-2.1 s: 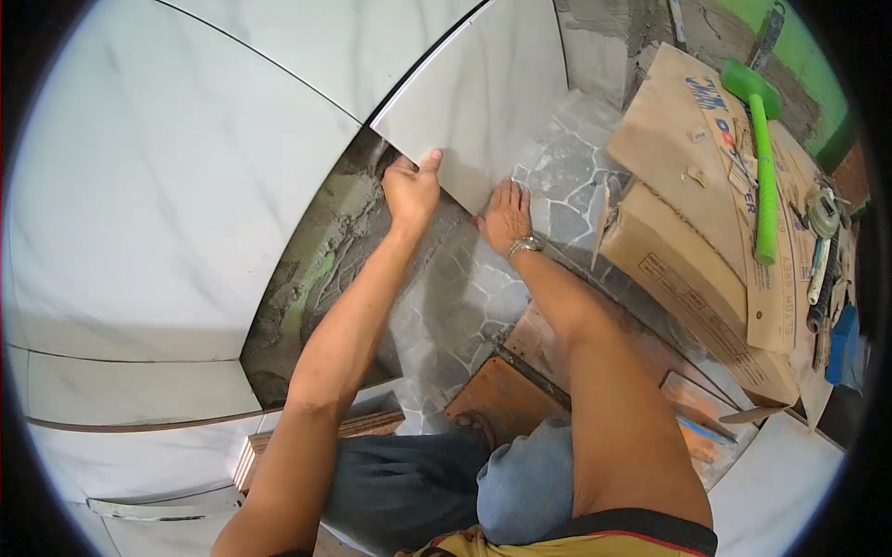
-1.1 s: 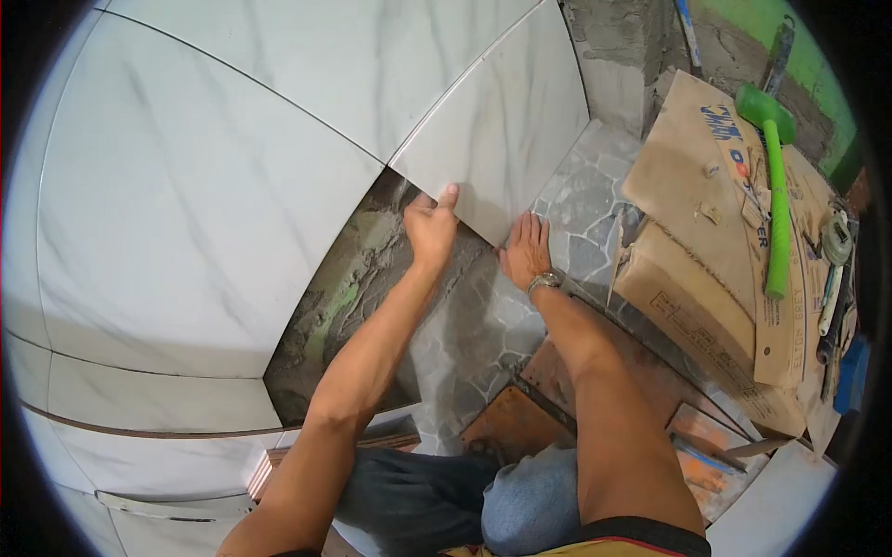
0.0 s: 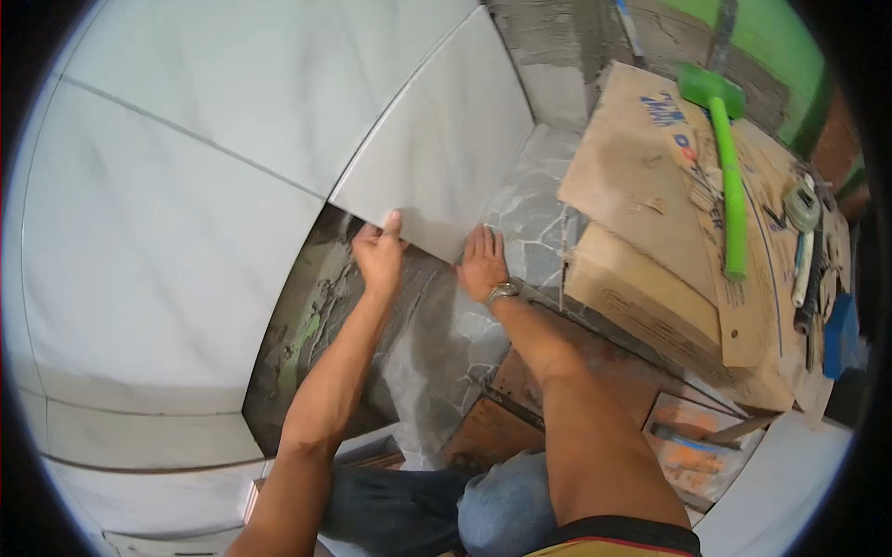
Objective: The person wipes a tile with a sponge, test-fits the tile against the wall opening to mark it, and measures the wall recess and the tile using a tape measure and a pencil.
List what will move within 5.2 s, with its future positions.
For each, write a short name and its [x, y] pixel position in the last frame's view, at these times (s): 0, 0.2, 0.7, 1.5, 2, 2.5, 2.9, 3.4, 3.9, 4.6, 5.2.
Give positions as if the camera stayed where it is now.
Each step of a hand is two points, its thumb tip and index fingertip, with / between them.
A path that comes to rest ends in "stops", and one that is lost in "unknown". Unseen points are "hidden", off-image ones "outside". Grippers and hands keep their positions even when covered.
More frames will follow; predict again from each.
white marble-pattern tile: [439, 146] [435, 152] [437, 158] [440, 157] [437, 151] [436, 174] [429, 174] [433, 180] [430, 166] [438, 153] [431, 164]
tape measure: [801, 206] [801, 206] [801, 206] [801, 206] [784, 176] [784, 185] stops
right hand: [458, 267]/[475, 233] [456, 268]/[471, 233] [461, 265]/[472, 237] [797, 259]/[803, 249] [779, 186]/[800, 172] [796, 255]/[803, 250] [800, 261]/[800, 246] [799, 266]/[794, 246] [808, 227]/[805, 210] [795, 216]/[806, 212] [771, 341]/[769, 346]

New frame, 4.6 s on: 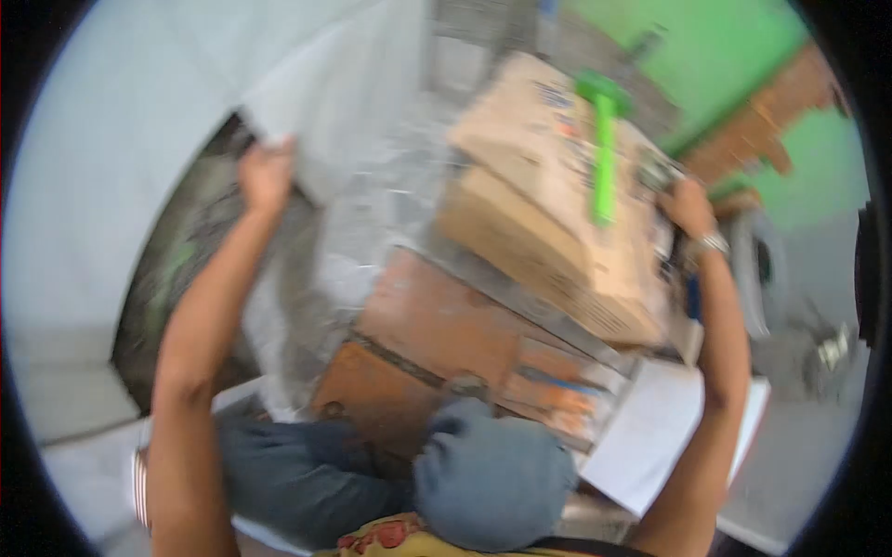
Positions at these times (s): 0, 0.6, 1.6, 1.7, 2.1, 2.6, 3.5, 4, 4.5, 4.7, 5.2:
white marble-pattern tile: [341, 91] [335, 96] [342, 92] [340, 99] [331, 112] [329, 120] stops
blue pencil: hidden hidden [370, 208] [378, 192] [379, 169] [371, 187] [342, 201] [348, 201] [341, 198] [335, 204] [342, 199]
left hand: [289, 141]/[277, 151] [289, 138]/[286, 138] [290, 137]/[286, 137] [293, 135]/[290, 134] [288, 136]/[285, 136] [291, 135]/[288, 133] [289, 136]/[286, 136] stops
right hand: [661, 196]/[672, 197] [646, 251]/[644, 259] [378, 211]/[375, 198] [380, 205]/[378, 196] [384, 181]/[384, 178] [366, 209]/[363, 202] [359, 203]/[353, 196] [363, 198]/[357, 195] [355, 197]/[350, 197] [354, 200]/[346, 200] [360, 197]/[349, 192]

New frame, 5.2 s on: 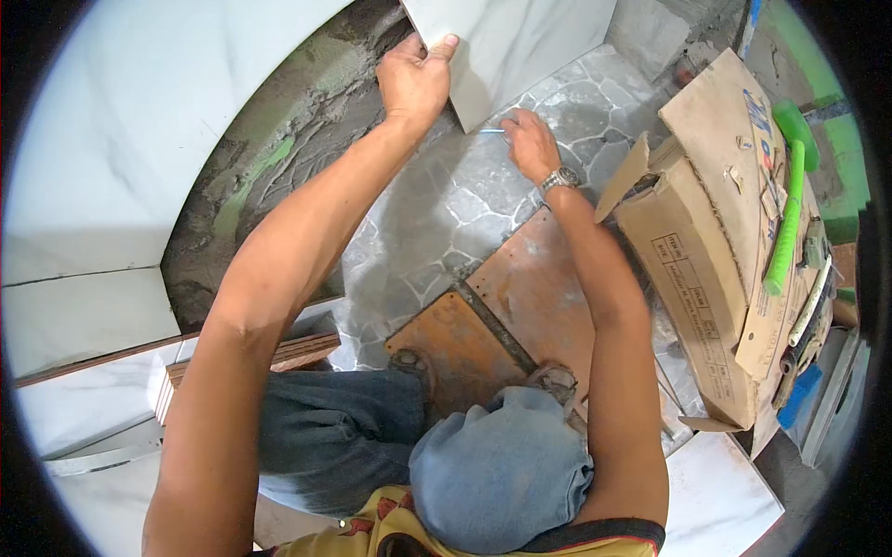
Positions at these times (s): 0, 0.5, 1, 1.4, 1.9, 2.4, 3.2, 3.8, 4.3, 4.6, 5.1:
white marble-pattern tile: [509, 42] [505, 41] [507, 37] [509, 29] [569, 5] [558, 87] [539, 79] [566, 35] [553, 27] [540, 12] [539, 9]
blue pencil: [492, 131] [504, 127] [541, 108] [561, 96] [516, 256] [531, 362] [521, 372] [521, 373] [525, 325] [527, 291] [529, 223]
left hand: [451, 42]/[443, 47] [451, 40]/[446, 38] [452, 41]/[446, 40] [454, 41]/[450, 40] [501, 79]/[491, 78] [539, 159]/[534, 128] [538, 144]/[527, 126] [514, 105]/[508, 90] [494, 54]/[471, 46] [469, 35]/[454, 32] [463, 32]/[451, 29]
right hand: [514, 135]/[503, 126] [524, 134]/[514, 123] [555, 122]/[554, 115] [568, 113]/[569, 102] [530, 270]/[534, 272] [541, 369]/[541, 373] [525, 382]/[526, 382] [526, 383]/[531, 382] [526, 386]/[531, 384] [528, 385]/[533, 380] [523, 251]/[523, 228]

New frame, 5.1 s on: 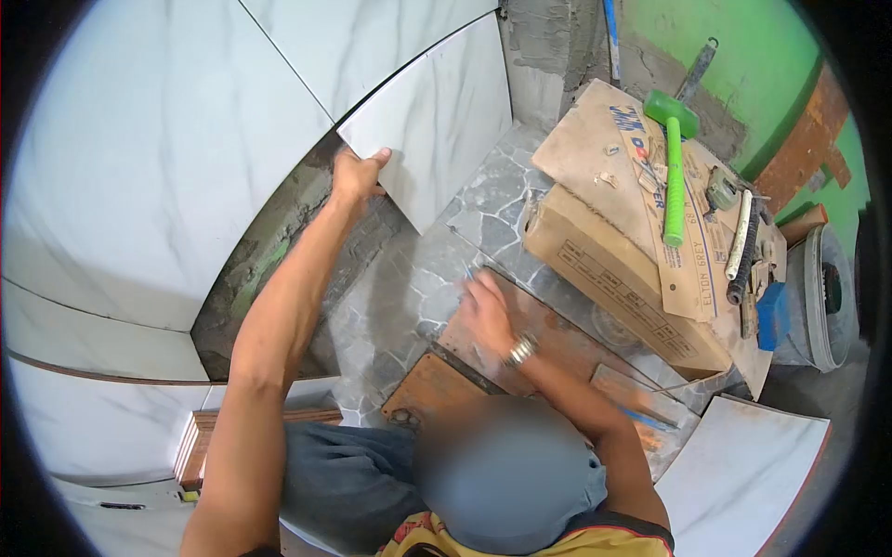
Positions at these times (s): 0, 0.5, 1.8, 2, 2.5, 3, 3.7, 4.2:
blue pencil: [467, 276] [439, 204] [436, 192] [436, 192] [437, 193] [433, 195] hidden hidden
right hand: [467, 298]/[463, 281] [416, 231]/[438, 206] [419, 216]/[431, 196] [411, 222]/[431, 195] [408, 221]/[432, 192] [410, 216]/[429, 201] [413, 218]/[429, 195] [455, 204]/[456, 177]

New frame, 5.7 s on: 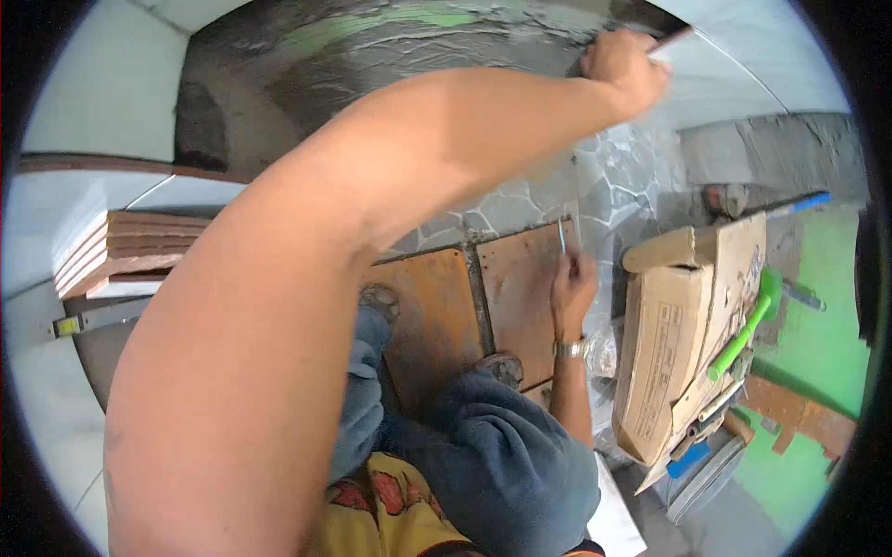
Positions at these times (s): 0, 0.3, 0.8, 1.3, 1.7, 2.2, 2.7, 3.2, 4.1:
white marble-pattern tile: [711, 81] [705, 104] [687, 110] [685, 107] [686, 109] [688, 110] [686, 104] [715, 108] [695, 106]
blue pencil: [562, 237] [601, 149] [582, 137] [575, 133] [567, 133] [586, 135] [613, 138] hidden hidden
left hand: [661, 67]/[643, 51] [663, 68]/[648, 54] [663, 69]/[651, 59] stops
right hand: [565, 256]/[568, 249] [605, 161]/[606, 155] [587, 152]/[585, 144] [584, 147]/[579, 140] [580, 145]/[574, 137] [593, 147]/[588, 142] [619, 152]/[614, 148] [631, 157]/[630, 151] [622, 155]/[618, 153]

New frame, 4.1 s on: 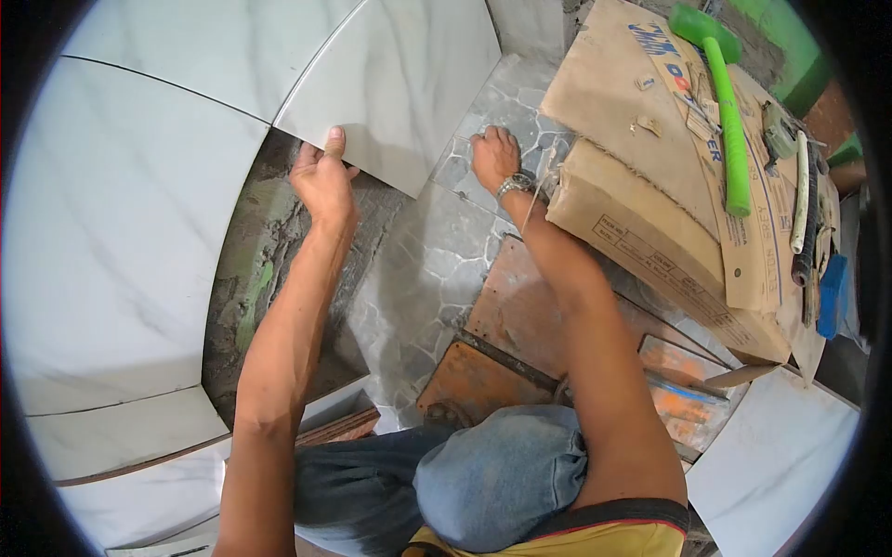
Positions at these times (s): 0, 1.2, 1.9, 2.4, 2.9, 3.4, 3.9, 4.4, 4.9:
white marble-pattern tile: [394, 86] [388, 96] [387, 99] [387, 107] [388, 106] [385, 86] [378, 73] [378, 27] [380, 94]
blue pencil: hidden hidden hidden [455, 174] [432, 187] [476, 264] [532, 372] [555, 405] [578, 430]
left hand: [339, 128]/[340, 129] [337, 129]/[338, 129] [337, 130]/[338, 129] [336, 129]/[338, 127] [337, 131]/[339, 130] [339, 129]/[339, 128] [348, 108]/[345, 107] [387, 91]/[390, 97] [337, 97]/[334, 92]
right hand: [478, 146]/[478, 147] [476, 147]/[476, 145] [485, 123]/[486, 124] [467, 173]/[458, 173] [448, 186]/[440, 186] [458, 226]/[464, 222] [537, 389]/[542, 389] [557, 421]/[555, 415] [566, 446]/[565, 441]

